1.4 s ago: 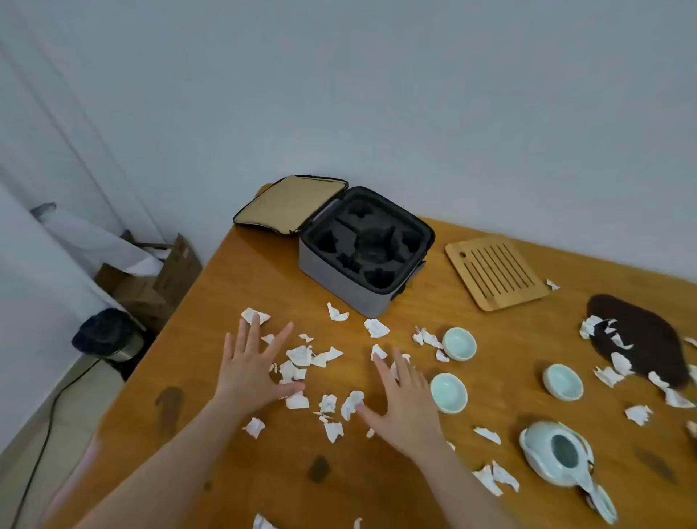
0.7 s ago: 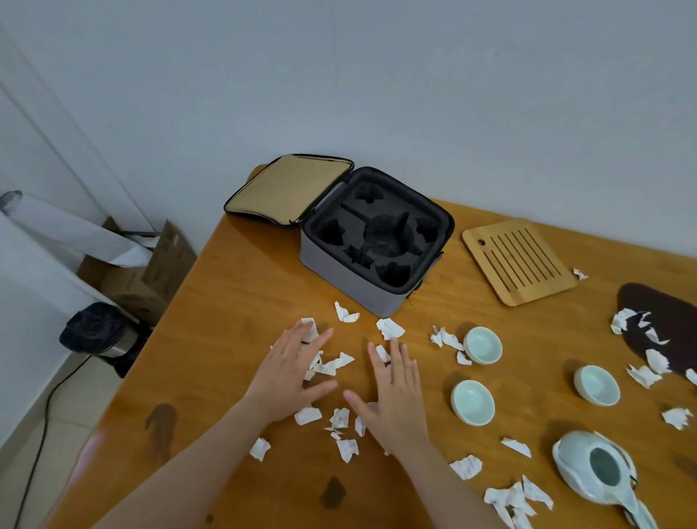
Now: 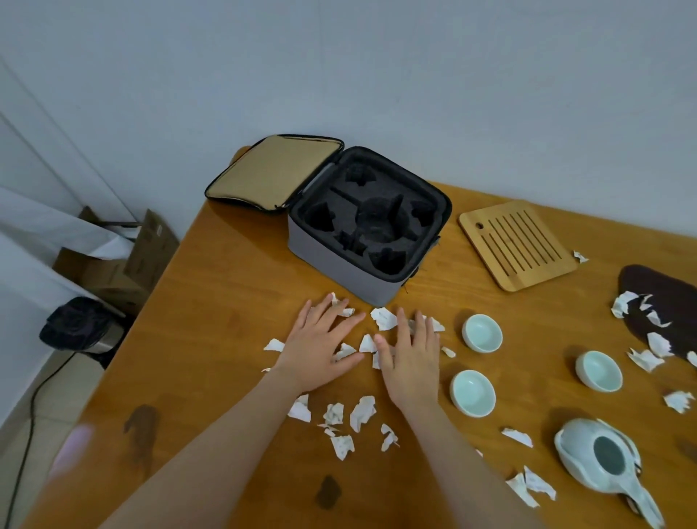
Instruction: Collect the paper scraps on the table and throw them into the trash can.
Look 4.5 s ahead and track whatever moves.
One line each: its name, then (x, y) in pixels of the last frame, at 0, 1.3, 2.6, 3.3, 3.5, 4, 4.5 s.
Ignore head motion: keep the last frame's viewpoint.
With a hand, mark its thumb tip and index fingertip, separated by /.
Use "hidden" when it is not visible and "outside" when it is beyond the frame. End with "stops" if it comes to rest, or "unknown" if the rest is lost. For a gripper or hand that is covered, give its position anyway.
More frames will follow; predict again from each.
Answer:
bunch of white paper scraps: (383, 321) (375, 354) (329, 329) hidden hidden hidden hidden
left hand: (363, 350)/(362, 314) (357, 377)/(356, 313) (298, 347)/(291, 341) (313, 329)/(302, 330) (336, 346)/(321, 351) outside outside
right hand: (381, 329)/(404, 308) (404, 330)/(431, 314) (332, 335)/(339, 322) (366, 338)/(371, 352) (394, 358)/(402, 375) outside outside

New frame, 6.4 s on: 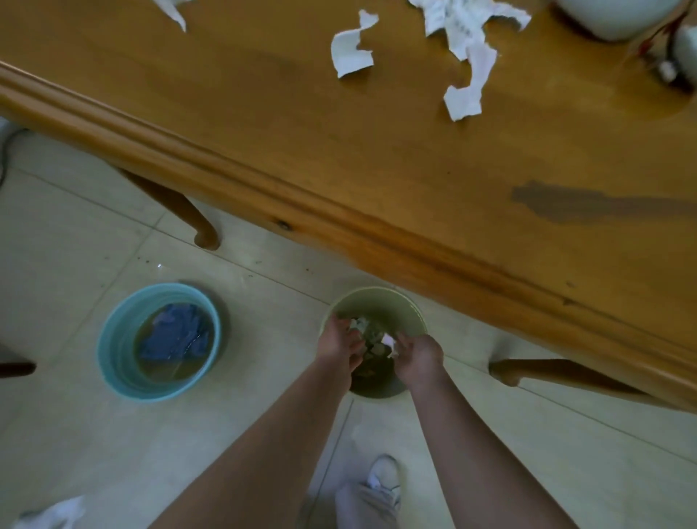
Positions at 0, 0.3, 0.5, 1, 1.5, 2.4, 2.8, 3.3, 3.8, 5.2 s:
bunch of white paper scraps: hidden (385, 343) (381, 339) (357, 330) (357, 330) (357, 330) hidden hidden hidden hidden
left hand: (341, 313)/(356, 323) (327, 328)/(348, 333) (324, 333)/(341, 336) (326, 339)/(335, 339) (229, 281)/(251, 280) outside outside outside outside outside

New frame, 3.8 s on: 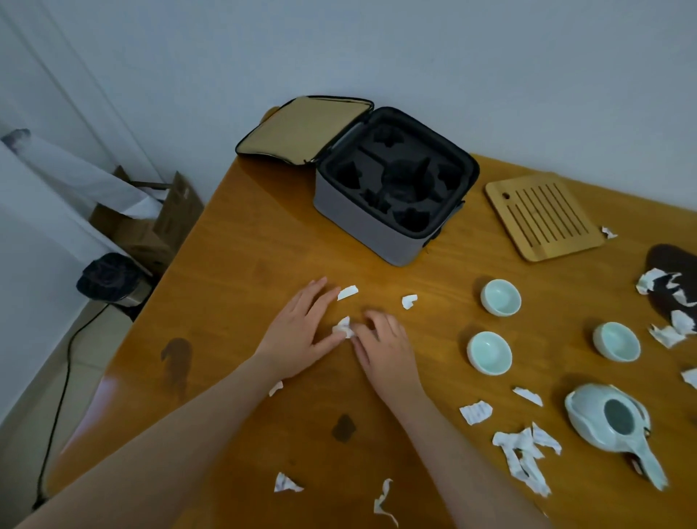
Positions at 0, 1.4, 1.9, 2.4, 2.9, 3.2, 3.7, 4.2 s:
bunch of small white paper scraps: (345, 327) hidden (430, 385) hidden hidden hidden hidden hidden
short white paper strip: (347, 292) (347, 292) (347, 292) (317, 317) hidden hidden hidden hidden
left hand: (345, 329)/(337, 287) (310, 392)/(277, 352) (312, 341)/(292, 334) (325, 320)/(301, 311) (318, 298)/(309, 314) (334, 292)/(330, 301) (352, 300)/(339, 293) (342, 299)/(335, 317)
right hand: (356, 338)/(357, 329) (384, 304)/(391, 332) (411, 371)/(428, 404) (476, 385)/(486, 401) (465, 411)/(486, 404) (465, 417)/(481, 412) (493, 406)/(496, 390) (503, 436)/(539, 417)

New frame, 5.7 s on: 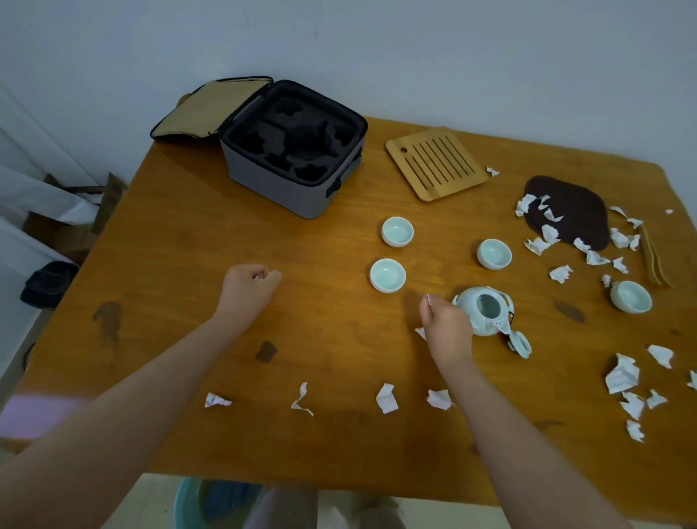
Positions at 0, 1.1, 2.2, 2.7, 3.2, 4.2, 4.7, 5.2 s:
white paper scrap: hidden hidden hidden (406, 487) (399, 462) hidden hidden hidden
large crumpled white paper scraps: (429, 302) outside outside (434, 505) (426, 475) hidden hidden hidden
left hand: (275, 277)/(265, 290) (469, 453)/(482, 475) (411, 498)/(425, 513) (404, 472)/(407, 474) (394, 453)/(394, 453) outside/(379, 523) (310, 468)/(313, 454) (216, 402)/(217, 382)
right hand: (428, 301)/(431, 321) (503, 414)/(534, 466) (449, 505)/outside (430, 472)/(426, 478) (427, 453)/(421, 458) (399, 524)/(384, 522) (388, 457)/(380, 445) (302, 418)/(293, 389)

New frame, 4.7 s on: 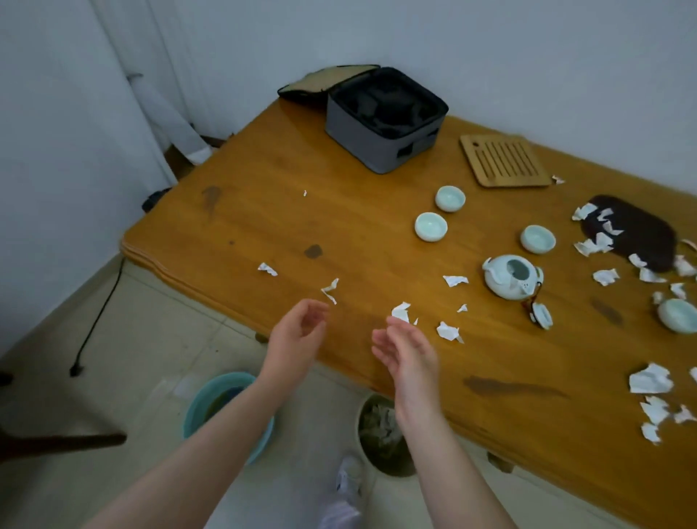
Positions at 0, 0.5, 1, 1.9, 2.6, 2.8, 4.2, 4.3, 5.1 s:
triangular white paper scrap: (267, 268) (270, 269) (283, 220) (309, 196) (360, 244) (366, 272) hidden hidden hidden
thin twisted paper strip: (330, 290) (330, 291) (329, 259) (379, 266) (391, 329) hidden hidden hidden hidden
crumpled white paper scrap: (449, 332) (449, 332) (449, 332) (449, 332) (449, 332) (449, 332) (448, 326) (447, 329) (471, 311)
left hand: (324, 323)/(330, 311) (268, 266)/(272, 255) (277, 217)/(279, 220) (301, 188)/(310, 186) (362, 241)/(367, 237) (364, 266)/(374, 264) (431, 290)/(407, 309) (437, 319)/(406, 314) (414, 308)/(412, 311)
right hand: (390, 328)/(387, 319) (328, 297)/(328, 276) (330, 256)/(330, 260) (380, 264)/(379, 259) (396, 318)/(393, 314) (398, 315)/(393, 314) (439, 325)/(445, 303) (440, 331)/(445, 308) (471, 313)/(471, 300)

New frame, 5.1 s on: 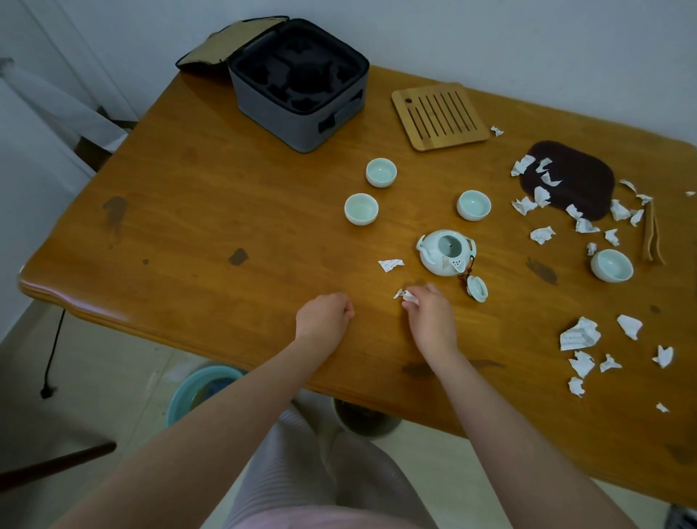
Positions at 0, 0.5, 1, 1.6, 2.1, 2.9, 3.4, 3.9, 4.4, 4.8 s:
crumpled white paper scrap: (408, 296) (397, 287) (366, 282) (341, 286) hidden hidden hidden hidden hidden hidden
tapered white paper scrap: (391, 264) (391, 264) (391, 264) (391, 264) (374, 255) hidden hidden hidden hidden hidden
left hand: (349, 304)/(348, 306) (349, 284)/(353, 287) (358, 280)/(382, 274) (347, 261)/(349, 265) (349, 239)/(350, 244) (380, 221)/(380, 242) (434, 239)/(440, 270) (383, 257)/(366, 248) (363, 252)/(359, 255) (362, 252)/(360, 257)
right hand: (407, 299)/(407, 284) (400, 284)/(399, 289) (353, 283)/(355, 276) (397, 272)/(402, 254) (377, 254)/(375, 255) (416, 252)/(410, 239) (486, 289)/(478, 273) (492, 318)/(486, 296) (482, 327)/(478, 303) (516, 323)/(509, 301)

